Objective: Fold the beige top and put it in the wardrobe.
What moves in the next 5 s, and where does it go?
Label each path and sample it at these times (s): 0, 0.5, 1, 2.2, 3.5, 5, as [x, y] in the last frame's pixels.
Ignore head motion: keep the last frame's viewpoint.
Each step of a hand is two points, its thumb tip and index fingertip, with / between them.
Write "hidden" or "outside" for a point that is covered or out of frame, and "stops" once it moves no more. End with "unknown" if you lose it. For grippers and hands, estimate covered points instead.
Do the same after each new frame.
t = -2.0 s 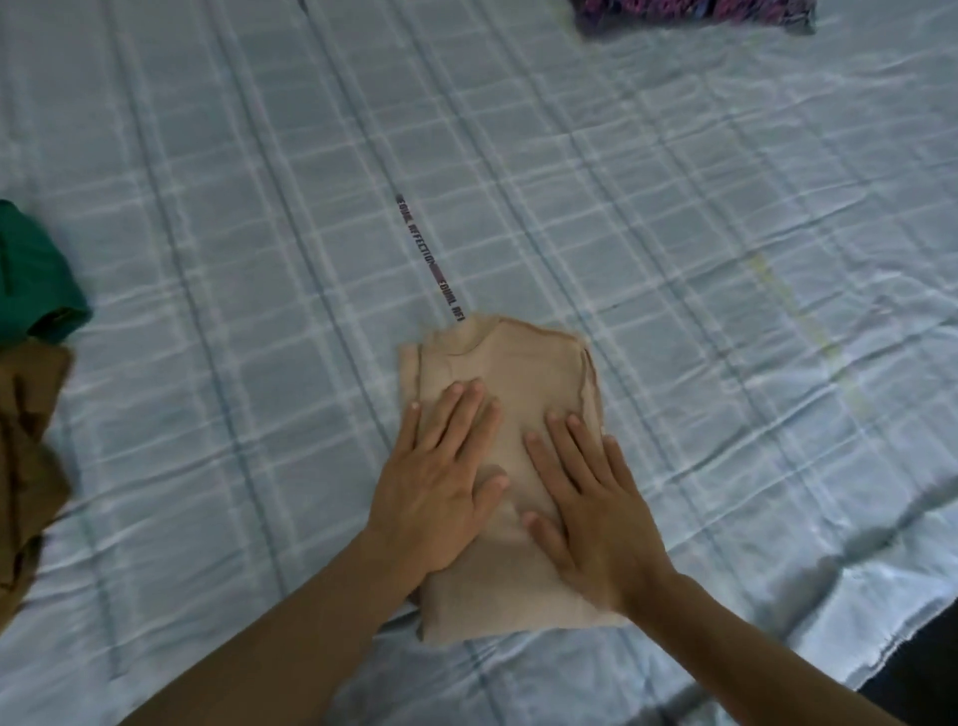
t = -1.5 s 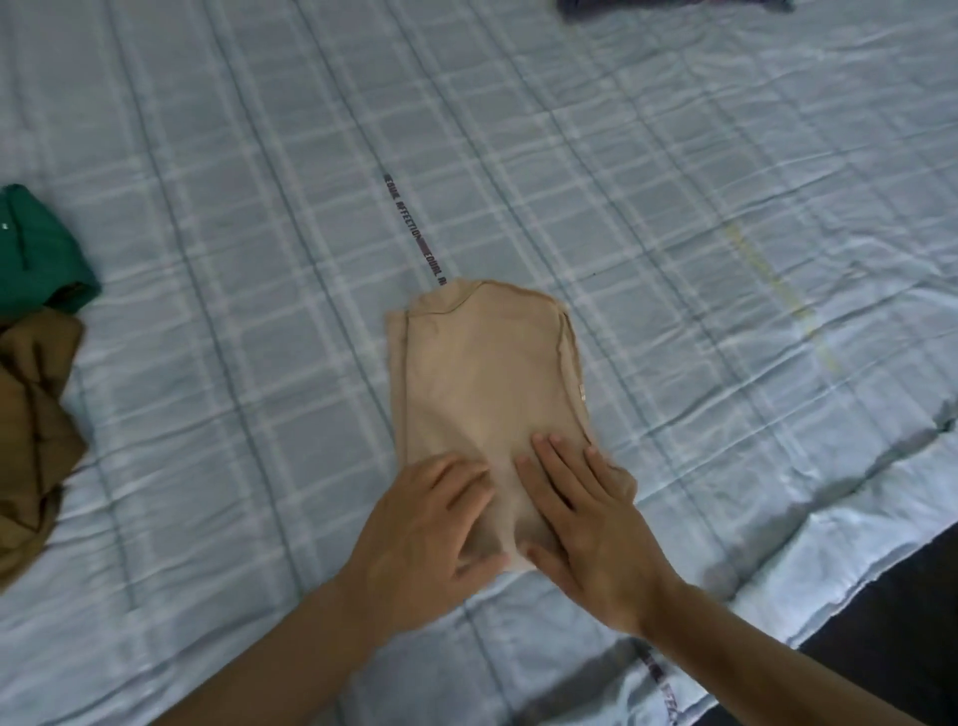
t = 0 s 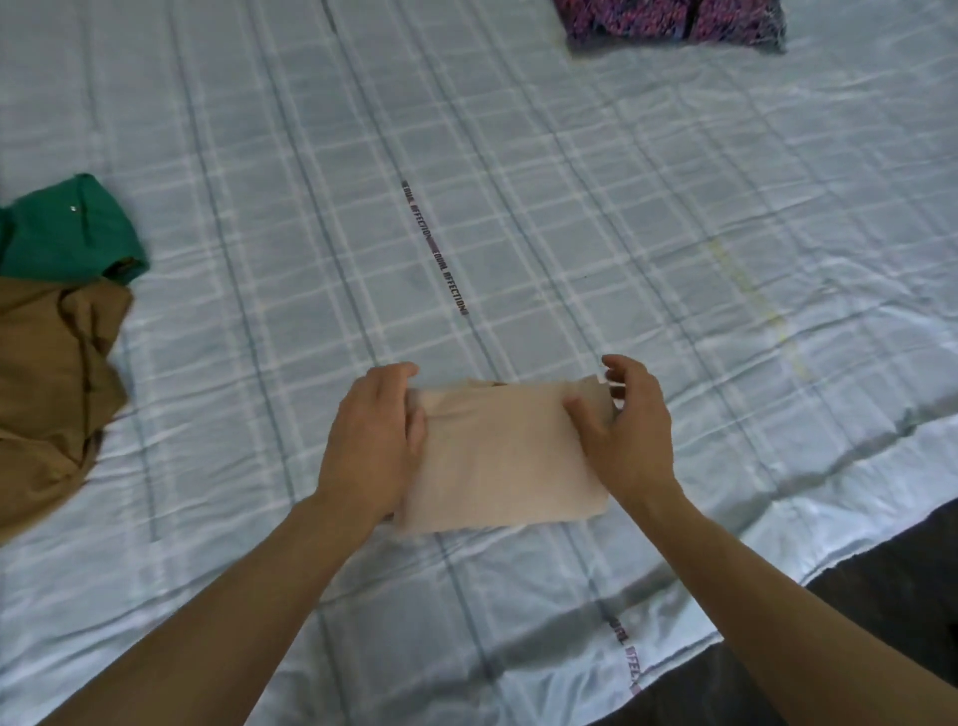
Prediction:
beige top: [503, 455] [500, 456] [503, 461] [311, 119] hidden hidden
left hand: [418, 411]/[417, 377] [490, 478]/[479, 416] [484, 532]/[478, 447] [65, 214]/[73, 18] unknown
right hand: [574, 395]/[602, 356] [497, 457]/[508, 398] [499, 527]/[509, 435] [500, 116]/outside unknown

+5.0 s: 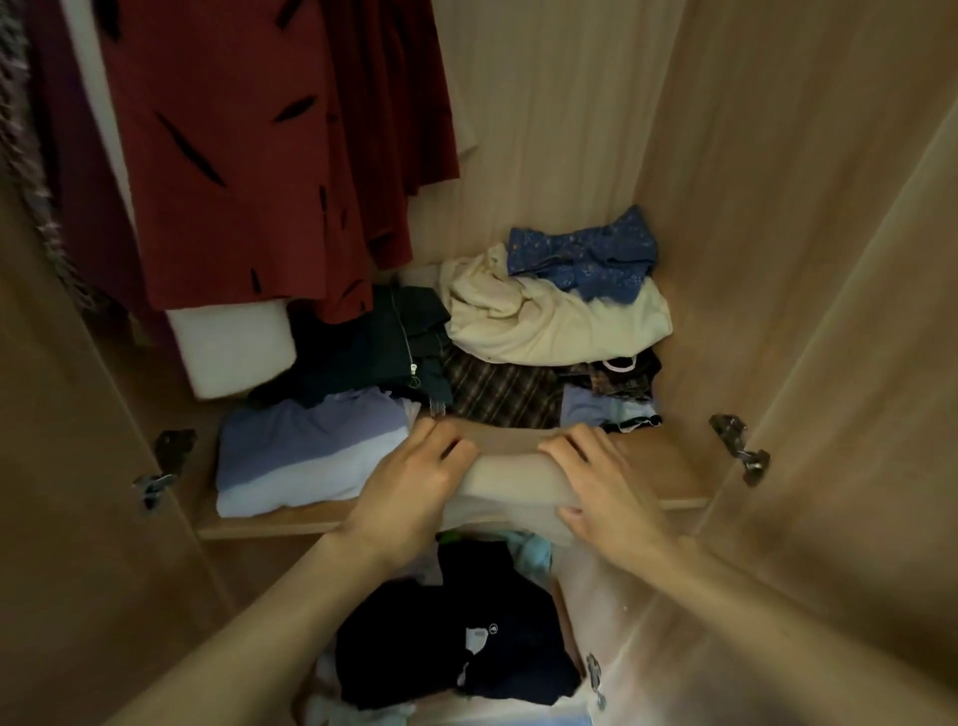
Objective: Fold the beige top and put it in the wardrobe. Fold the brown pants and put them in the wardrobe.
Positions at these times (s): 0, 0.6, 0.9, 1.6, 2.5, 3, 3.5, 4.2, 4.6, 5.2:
beige top: [509, 476] [502, 390] [498, 465] [493, 454] [499, 447] [499, 447] [499, 447] hidden hidden hidden
left hand: [434, 514]/[459, 467] [453, 410]/[469, 388] [445, 513]/[471, 481] [492, 456]/[487, 428] [487, 450]/[482, 416] [594, 529]/[606, 478] outside unknown
right hand: [565, 517]/[542, 454] [550, 423]/[537, 381] [541, 495]/[523, 463] [509, 437]/[512, 416] [529, 455]/[534, 421] [656, 550]/[667, 499] outside unknown

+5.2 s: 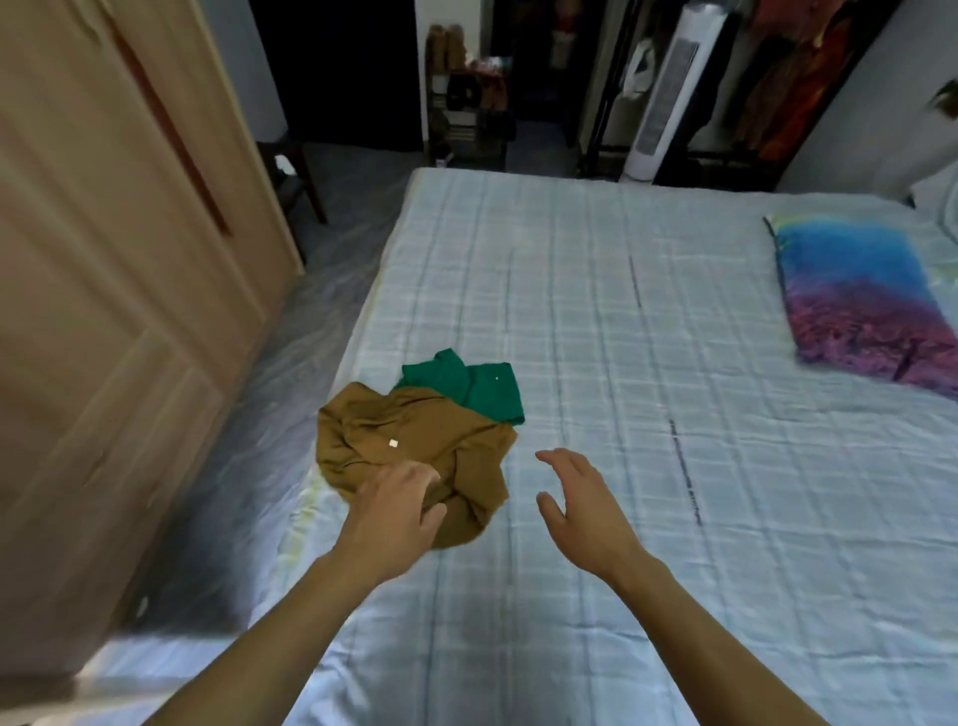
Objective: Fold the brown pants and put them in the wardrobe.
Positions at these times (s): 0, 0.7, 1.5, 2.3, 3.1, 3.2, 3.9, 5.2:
brown pants: [419, 454] [419, 454] [408, 491] [408, 441] [437, 458] [450, 468] [703, 597] [700, 659]
left hand: [443, 500]/[436, 484] [399, 462]/[394, 453] [359, 412]/[351, 400] [372, 364]/[381, 355] [395, 358]/[404, 355] [410, 373]/[421, 368] [763, 512]/[758, 506] [818, 462]/[780, 483]
right hand: [542, 493]/[541, 450] [486, 441]/[482, 417] [397, 416]/[401, 400] [401, 377]/[393, 351] [493, 432]/[504, 438] [526, 429]/[544, 440] outside outside

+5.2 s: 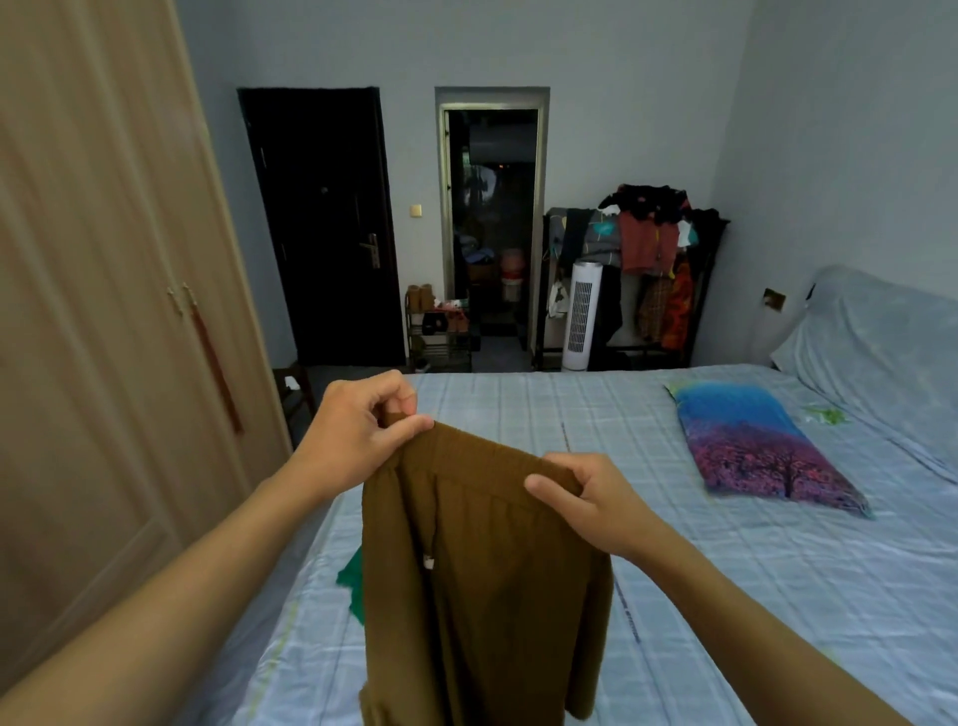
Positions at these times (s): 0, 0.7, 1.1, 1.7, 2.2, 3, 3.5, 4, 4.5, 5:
brown pants: [486, 584] [509, 573] [511, 592] [504, 609] [489, 584] [470, 458] [482, 335] [478, 455] [479, 482] [488, 503]
left hand: [431, 418]/[412, 419] [411, 544]/[396, 562] [391, 511]/[369, 512] [374, 517]/[388, 522] [368, 497]/[345, 498] [341, 327]/[320, 318] [300, 139]/[277, 120] [364, 326]/[364, 310] [365, 356]/[371, 346] [462, 376]/[453, 368]
right hand: [528, 472]/[535, 501] [592, 401]/[583, 411] [613, 443]/[605, 451] [604, 471]/[615, 478] [603, 485]/[609, 493] [610, 319]/[624, 319] [659, 119]/[683, 111] [600, 324]/[607, 315] [602, 355]/[608, 352] [533, 373]/[541, 369]

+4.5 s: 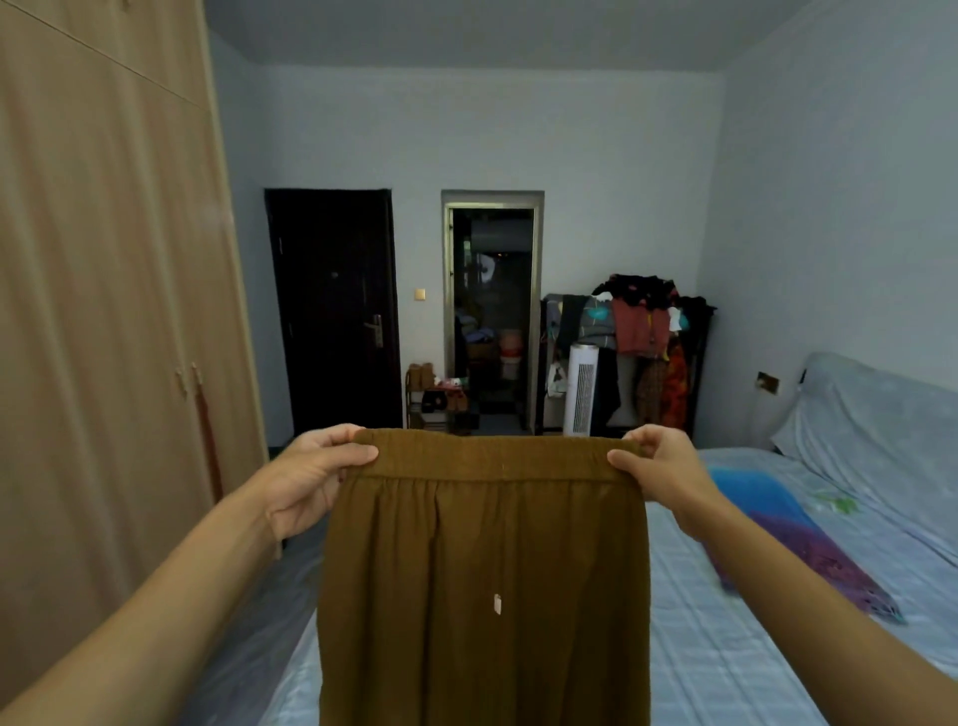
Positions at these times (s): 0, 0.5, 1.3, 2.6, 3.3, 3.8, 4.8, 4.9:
brown pants: [488, 591] [498, 617] [512, 664] [473, 488] [580, 492] [548, 456] outside outside
left hand: [377, 456]/[383, 444] [472, 476]/[464, 468] [468, 588]/[468, 523] [413, 279]/[407, 240] [515, 345]/[508, 320] [515, 364]/[510, 348] [669, 489]/[645, 435] [679, 478]/[659, 422]
right hand: [610, 453]/[615, 450] [542, 472]/[550, 468] [529, 511]/[527, 493] [548, 278]/[547, 251] [635, 369]/[619, 338] [583, 369]/[582, 355] [833, 495]/[826, 444] [872, 490]/[863, 429]

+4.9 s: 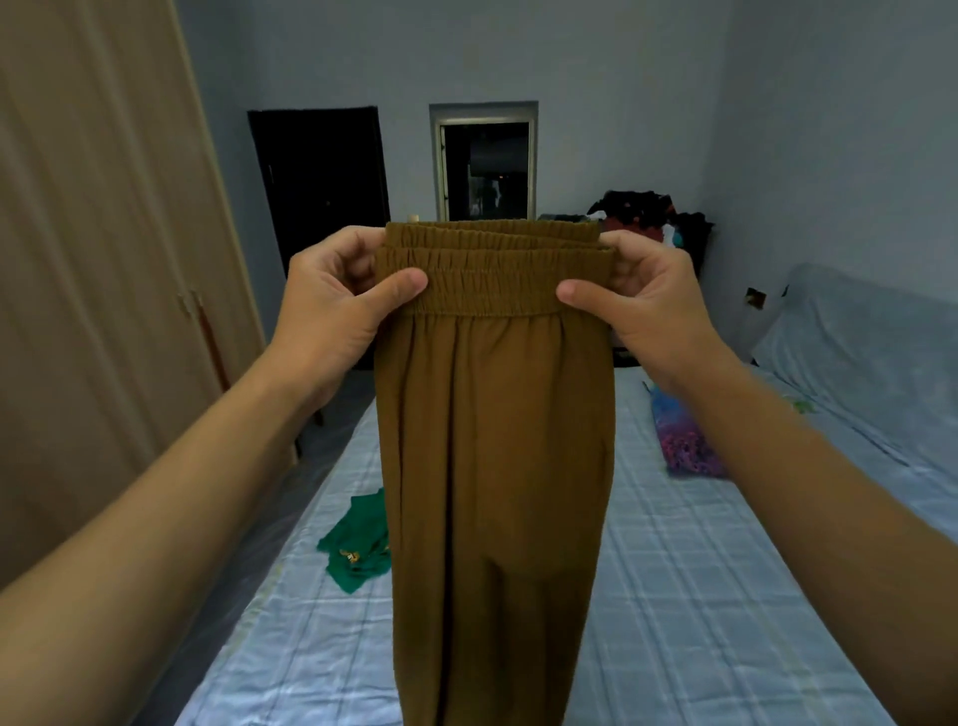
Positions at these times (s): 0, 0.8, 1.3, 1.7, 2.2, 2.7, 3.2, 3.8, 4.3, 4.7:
brown pants: [494, 494] [493, 479] [490, 483] [495, 523] [498, 553] [501, 544] [501, 541] [496, 541] [496, 630] [489, 692]
left hand: [417, 276]/[415, 244] [468, 383]/[465, 373] [470, 423]/[466, 418] [477, 479]/[475, 472] [479, 505]/[477, 499] [480, 473]/[480, 466] [480, 481]/[479, 479] [475, 490]/[474, 478] [470, 593]/[474, 578] [448, 687]/[461, 674]
right hand: [561, 288]/[566, 249] [523, 386]/[526, 375] [511, 424]/[510, 415] [517, 478]/[516, 472] [513, 505]/[516, 501] [514, 474]/[516, 469] [512, 483]/[515, 480] [520, 494]/[521, 483] [531, 601]/[528, 583] [533, 693]/[526, 670]

